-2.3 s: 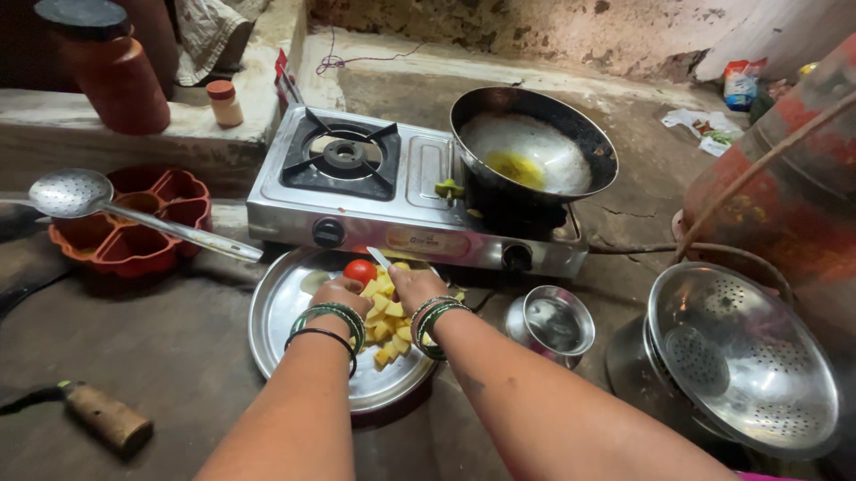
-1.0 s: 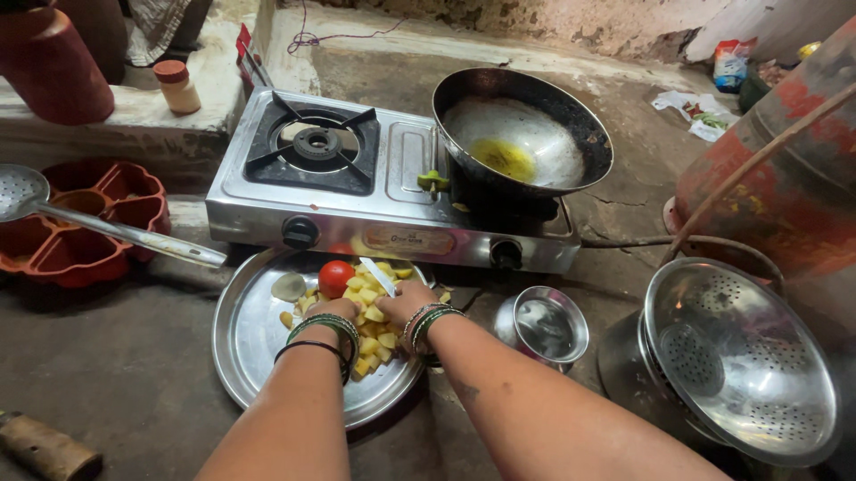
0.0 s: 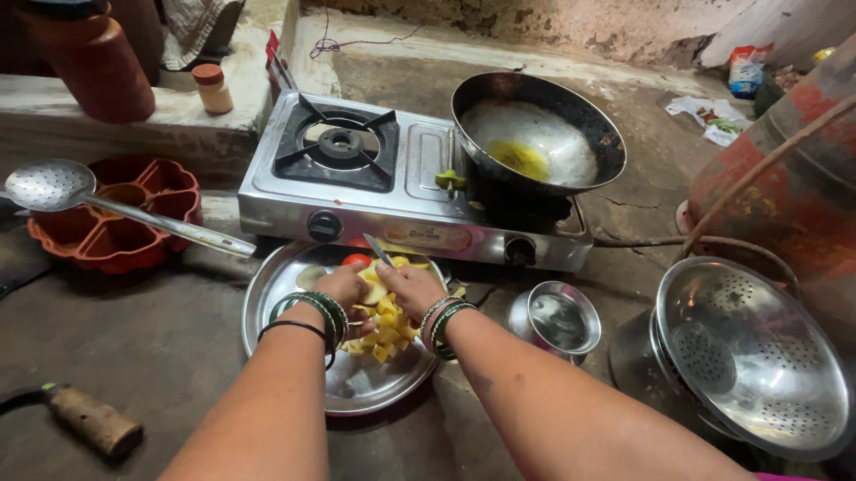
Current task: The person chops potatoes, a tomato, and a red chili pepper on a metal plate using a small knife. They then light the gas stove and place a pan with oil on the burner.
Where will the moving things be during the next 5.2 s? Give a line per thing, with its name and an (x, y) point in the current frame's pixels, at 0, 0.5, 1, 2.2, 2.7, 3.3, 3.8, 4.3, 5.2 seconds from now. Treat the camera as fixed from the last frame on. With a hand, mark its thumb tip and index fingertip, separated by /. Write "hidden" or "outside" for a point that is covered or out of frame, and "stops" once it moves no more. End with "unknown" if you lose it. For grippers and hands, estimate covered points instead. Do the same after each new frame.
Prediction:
small knife: (381, 254) (387, 254) (377, 236) (367, 233) (372, 228) (361, 226) (358, 227) (355, 228) (359, 236)
large peeled potato piece: (369, 278) (360, 276) (372, 254) (362, 246) (376, 244) (377, 237) (355, 235) (337, 243) (344, 277)
left hand: (364, 287)/(366, 266) (353, 264)/(363, 273) (356, 235)/(377, 245) (346, 233)/(348, 236) (363, 231)/(372, 247) (359, 231)/(375, 240) (341, 239)/(354, 236) (335, 240)/(326, 232) (354, 256)/(354, 257)
right hand: (378, 265)/(386, 295) (381, 267)/(388, 293) (363, 259)/(369, 275) (365, 248)/(371, 279) (361, 251)/(364, 267) (361, 248)/(366, 270) (358, 249)/(345, 271) (365, 240)/(377, 280) (370, 248)/(377, 275)

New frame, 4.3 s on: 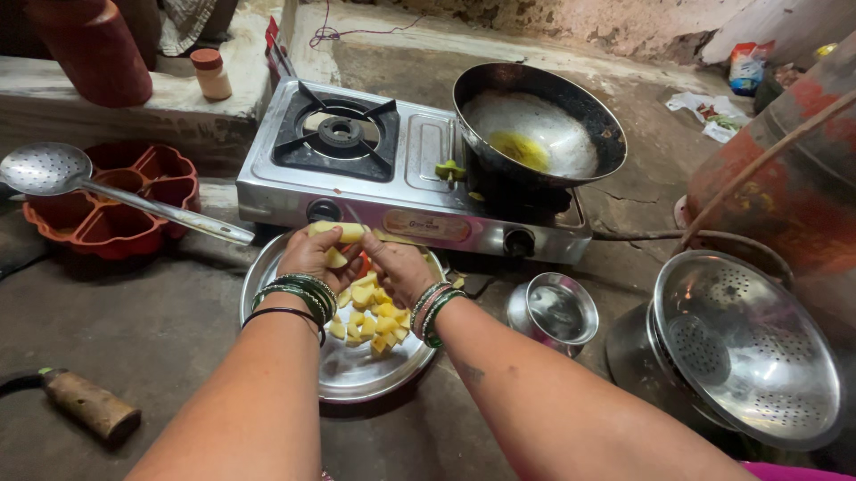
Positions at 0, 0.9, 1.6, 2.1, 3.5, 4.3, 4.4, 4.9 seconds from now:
small knife: (356, 219) (360, 227) (362, 228) (366, 234) (355, 243) (356, 239) (355, 240) (372, 247)
large peeled potato piece: (337, 234) (344, 268) (343, 274) (342, 278) (347, 290) stops
left hand: (336, 231)/(326, 223) (354, 247)/(354, 249) (355, 249)/(357, 253) (353, 256)/(359, 257) (360, 258)/(366, 257) (361, 259)/(367, 259) (362, 259)/(363, 258) (346, 263)/(350, 247)
right hand: (366, 231)/(378, 271) (371, 239)/(378, 267) (366, 244)/(363, 270) (366, 251)/(383, 287) (367, 252)/(361, 276) (367, 252)/(365, 277) (369, 250)/(367, 274) (384, 256)/(389, 288)

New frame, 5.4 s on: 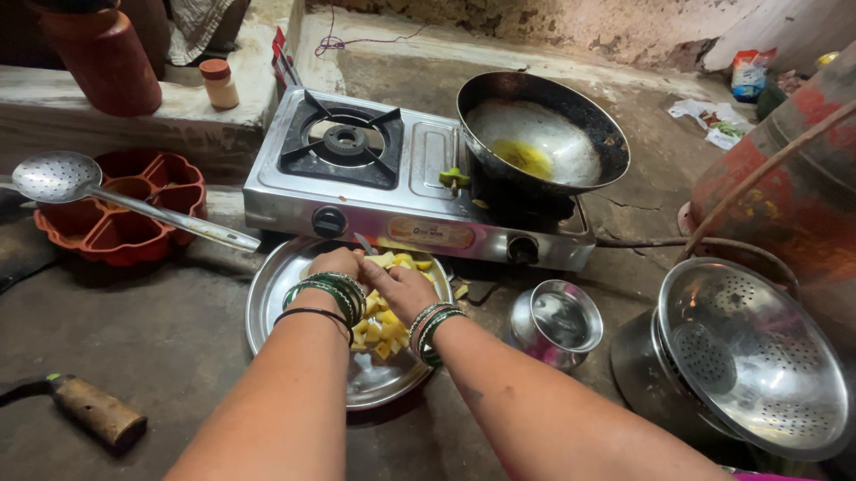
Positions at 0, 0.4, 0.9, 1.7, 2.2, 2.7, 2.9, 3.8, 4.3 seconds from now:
small knife: (365, 246) (376, 241) (374, 247) hidden hidden hidden hidden (388, 261) (405, 250)
left hand: (358, 250)/(359, 250) (373, 257)/(370, 271) (368, 261)/(367, 274) (371, 266)/(370, 275) (372, 253)/(378, 252) (372, 258)/(376, 257) (368, 266)/(371, 261) (352, 267)/(353, 263) (364, 267)/(365, 256)
right hand: (367, 263)/(379, 291) (375, 257)/(397, 293) (375, 257)/(388, 293) (378, 255)/(374, 287) (383, 251)/(389, 294) (381, 254)/(381, 282) (382, 261)/(385, 290) (393, 271)/(411, 296) (411, 267)/(415, 277)

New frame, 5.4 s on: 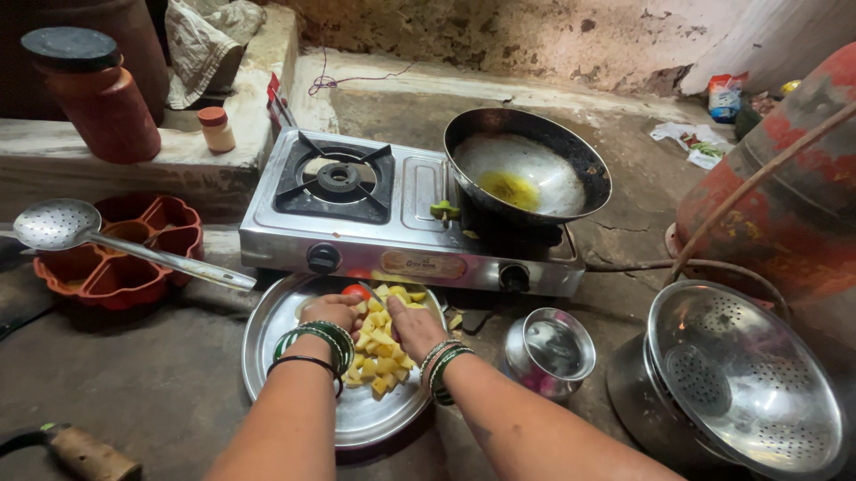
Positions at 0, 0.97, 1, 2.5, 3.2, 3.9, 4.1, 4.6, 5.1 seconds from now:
small knife: (374, 295) (392, 293) (392, 291) (422, 299) (422, 305) stops
pale dried leaf: hidden hidden hidden (324, 303) (324, 303) (324, 303) (324, 303) (344, 305) (335, 301)
left hand: (355, 306)/(360, 299) (340, 306)/(332, 292) (341, 309)/(333, 291) (316, 322)/(299, 300) (314, 349)/(315, 309) (334, 330)/(297, 321) (336, 329)/(304, 315) (341, 323)/(325, 304) (323, 311)/(322, 307)
right hand: (393, 296)/(396, 337) (406, 315)/(404, 305) (407, 317)/(403, 309) (430, 321)/(434, 301) (438, 332)/(433, 307) (442, 332)/(436, 309) (439, 330)/(434, 308) (439, 330)/(435, 307) (432, 325)/(433, 309)

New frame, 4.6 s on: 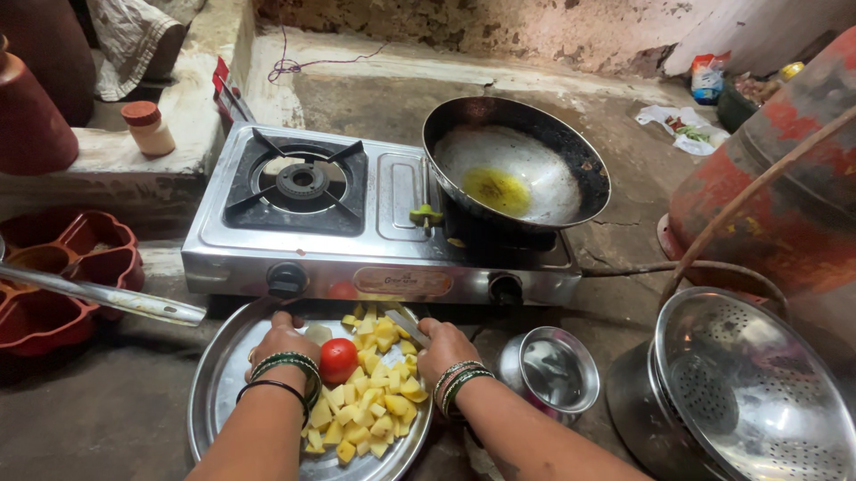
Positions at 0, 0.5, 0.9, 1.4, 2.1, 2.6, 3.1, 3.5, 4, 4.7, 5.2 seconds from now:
small knife: (407, 326) (405, 325) (400, 321) (402, 318) (409, 318) (377, 325) (380, 327) (374, 326) (345, 321) (350, 324) (359, 322)
red tomato: (337, 359) (337, 359) (337, 359) (337, 359) (337, 359) (337, 359) (333, 370) (317, 356) (324, 359) (280, 355) (232, 356)
pale dried leaf: (314, 335) (304, 329) (225, 343) (144, 357) stops
left hand: (315, 347)/(297, 324) (294, 334)/(293, 328) (216, 356)/(215, 343) (225, 372)/(206, 353) (325, 374)/(319, 369) (343, 367)/(324, 324) (352, 377)/(329, 343) (324, 335)/(306, 331) (318, 327)/(326, 344) (303, 353)/(252, 339) (269, 382)/(266, 339)
right hand: (425, 351)/(420, 324) (418, 346)/(418, 326) (414, 340)/(416, 322) (410, 342)/(418, 318) (420, 341)/(425, 324) (384, 351)/(388, 329) (386, 355)/(390, 333) (383, 355)/(385, 331) (335, 364)/(341, 334) (334, 357)/(349, 330) (356, 352)/(367, 337)

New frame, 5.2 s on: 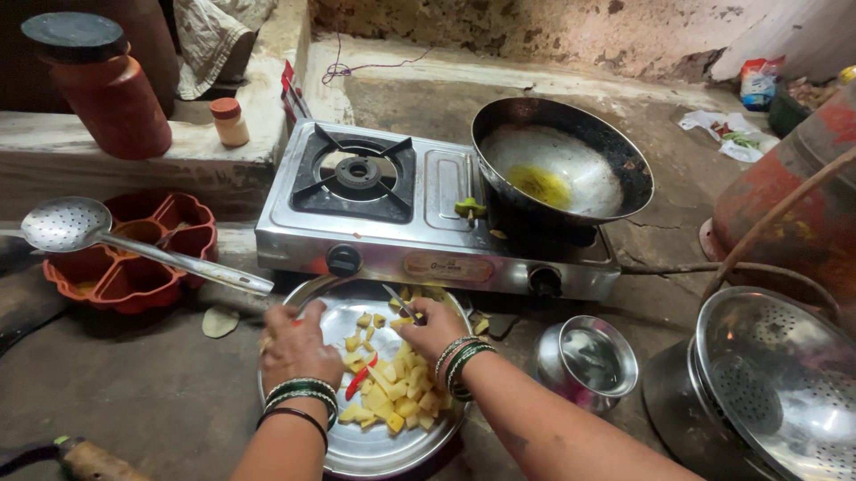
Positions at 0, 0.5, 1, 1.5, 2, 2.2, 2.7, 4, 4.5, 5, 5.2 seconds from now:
small knife: (403, 305) (409, 301) (408, 301) (405, 302) (397, 300) (395, 300) (411, 296) (421, 286) (425, 292) (448, 278) (446, 280)
red tomato: (294, 325) (294, 355) stops
red chili pepper: (358, 379) (363, 349) (367, 327) (387, 313) (381, 319) (383, 322) (395, 318) (410, 304) (414, 312) (433, 294) (434, 300)
pile of diced potatoes: (397, 383) (397, 383) (397, 383) (397, 383) (397, 383) (397, 383) (415, 375) (414, 368) (417, 364) (432, 365) (423, 360)
left hand: (324, 351)/(322, 313) (361, 359)/(365, 357) (356, 325)/(351, 313) (377, 309)/(357, 299) (368, 315)/(355, 308) (371, 318)/(360, 313) (370, 354)/(356, 350) (384, 399)/(360, 360) (406, 371)/(379, 342) (416, 324)/(418, 304) (387, 326)/(387, 311)
right hand: (399, 331)/(409, 319) (408, 328)/(415, 319) (406, 320)/(412, 321) (416, 300)/(413, 322) (391, 322)/(398, 320) (393, 324)/(395, 323) (405, 320)/(409, 320) (417, 308)/(421, 308) (423, 316)/(428, 317) (440, 299)/(447, 305) (439, 303)/(448, 302)

